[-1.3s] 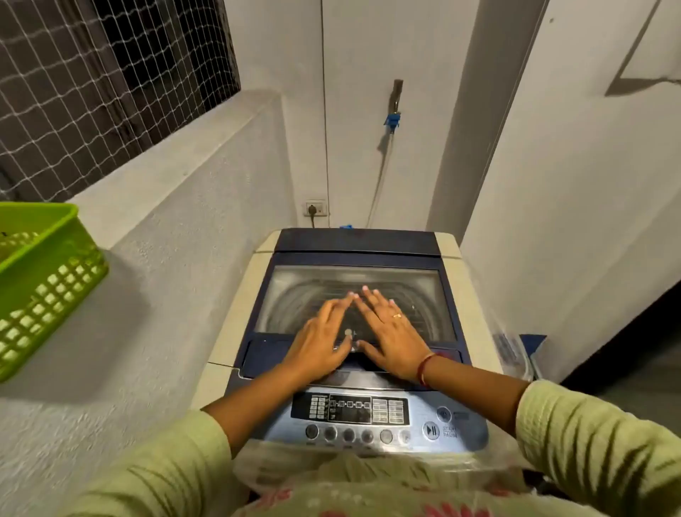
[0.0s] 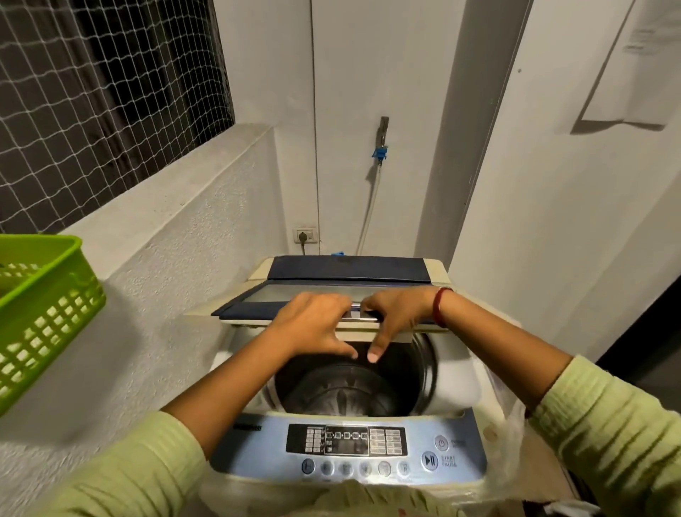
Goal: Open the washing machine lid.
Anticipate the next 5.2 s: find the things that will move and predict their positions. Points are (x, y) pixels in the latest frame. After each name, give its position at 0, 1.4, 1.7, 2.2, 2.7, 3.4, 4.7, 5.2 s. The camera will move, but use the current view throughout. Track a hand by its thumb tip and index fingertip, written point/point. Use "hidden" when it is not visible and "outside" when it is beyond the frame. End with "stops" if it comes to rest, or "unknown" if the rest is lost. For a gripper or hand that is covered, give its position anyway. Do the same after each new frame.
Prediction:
washing machine lid: (346, 297) (348, 233) (350, 228) (351, 217) (349, 212) (337, 214) (367, 228) (345, 216)
left hand: (359, 345)/(349, 311) (360, 216)/(336, 184) (359, 200)/(336, 173) (358, 179)/(338, 160) (357, 168)/(340, 155) (350, 210)/(342, 158) (435, 246)/(428, 194) (380, 218)/(387, 166)
right hand: (366, 356)/(355, 326) (350, 218)/(370, 192) (347, 207)/(370, 179) (347, 186)/(366, 164) (346, 171)/(364, 155) (361, 196)/(370, 153) (579, 360)/(609, 324) (487, 308)/(517, 267)

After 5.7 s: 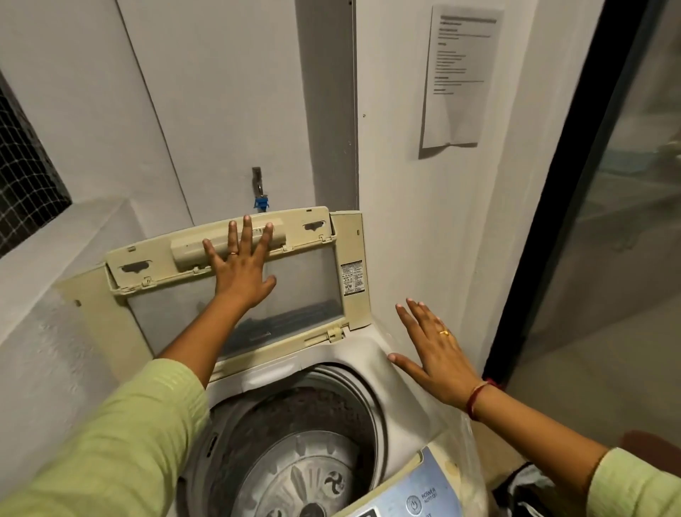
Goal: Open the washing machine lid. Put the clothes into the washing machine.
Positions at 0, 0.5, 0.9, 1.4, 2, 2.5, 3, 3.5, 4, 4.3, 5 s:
grey and blue garment: outside outside outside outside outside outside outside outside outside outside (650, 497)
left hand: (280, 274)/(266, 221) (271, 276)/(254, 227) (290, 280)/(273, 227) (495, 367)/(488, 320) outside/(590, 470) outside outside outside outside outside (623, 457)/(641, 455)
right hand: (390, 354)/(402, 302) (381, 356)/(395, 303) (404, 358)/(420, 307) (550, 392)/(561, 351) outside outside outside outside outside outside outside

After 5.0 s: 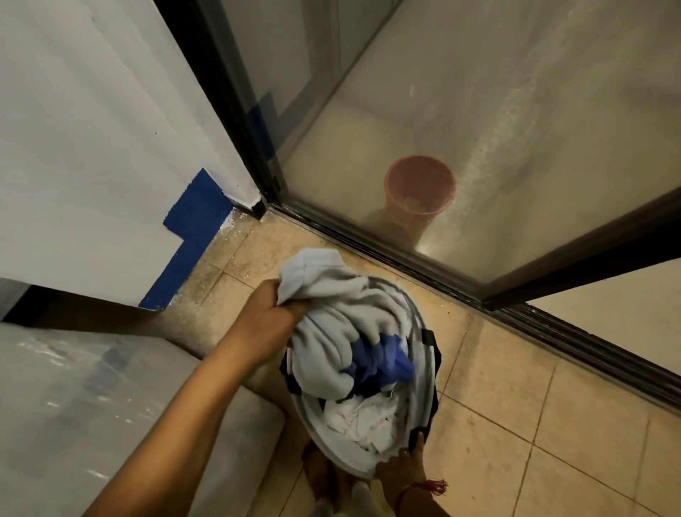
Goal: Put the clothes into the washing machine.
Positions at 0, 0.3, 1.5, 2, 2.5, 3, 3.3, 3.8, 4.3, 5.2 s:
grey and blue garment: (343, 336) (336, 390) hidden hidden hidden hidden hidden hidden outside outside
left hand: (311, 289)/(322, 281) (332, 353)/(329, 356) unknown
right hand: (380, 488)/(396, 494) (368, 430)/(376, 399) unknown

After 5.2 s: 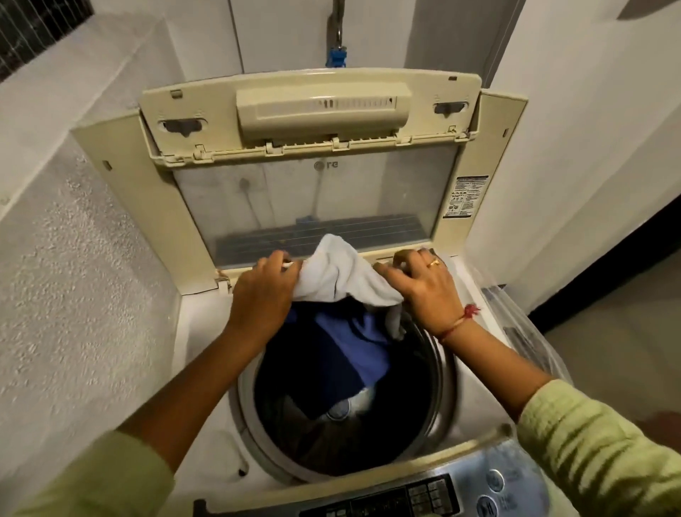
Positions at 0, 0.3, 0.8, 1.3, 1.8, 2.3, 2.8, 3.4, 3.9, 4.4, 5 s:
grey and blue garment: (335, 325) (339, 387) (362, 394) stops
white garment: hidden hidden hidden outside outside outside outside outside outside (399, 319) (391, 337)
left hand: (279, 292)/(285, 269) (297, 429)/(295, 418) (346, 390)/(345, 382) (673, 445)/(671, 424) (604, 513)/(586, 486) outside/(522, 512) outside/(570, 472) outside outside (431, 317)/(389, 291) (274, 364)/(246, 367)
right hand: (390, 275)/(380, 263) (389, 409)/(378, 396) (394, 372)/(386, 360) outside/(669, 422) outside outside outside outside outside (536, 262)/(504, 276) (566, 176)/(549, 242)

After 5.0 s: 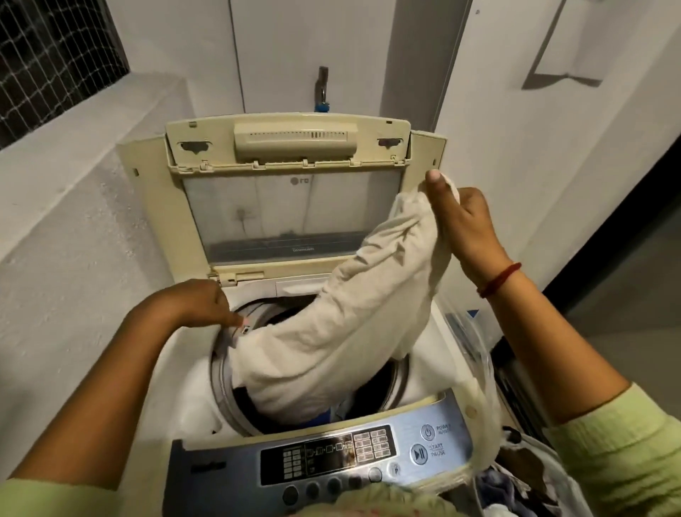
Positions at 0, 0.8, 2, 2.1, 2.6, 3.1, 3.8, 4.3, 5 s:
white garment: (346, 314) (320, 319) (311, 389) stops
white garment: outside outside outside outside outside outside outside outside (648, 507)
left hand: (248, 323)/(225, 327) (275, 286)/(266, 273) (415, 334)/(418, 332) (477, 334)/(481, 334) (597, 472)/(585, 462) outside outside/(525, 505) outside (630, 497)/(629, 477)
right hand: (422, 169)/(429, 217) (413, 221)/(414, 246) (453, 320)/(442, 315) (535, 329)/(515, 323) (607, 488)/(600, 484) outside outside outside outside

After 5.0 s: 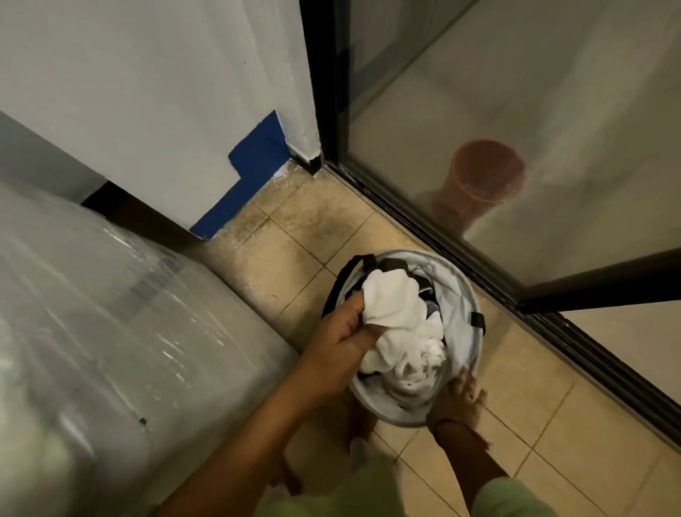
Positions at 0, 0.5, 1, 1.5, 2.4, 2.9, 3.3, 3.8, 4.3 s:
white garment: (402, 336) (330, 271) hidden hidden hidden hidden outside outside outside
left hand: (394, 316)/(393, 281) (255, 157)/(271, 133) unknown
right hand: (432, 400)/(455, 368) (382, 309)/(375, 296) unknown

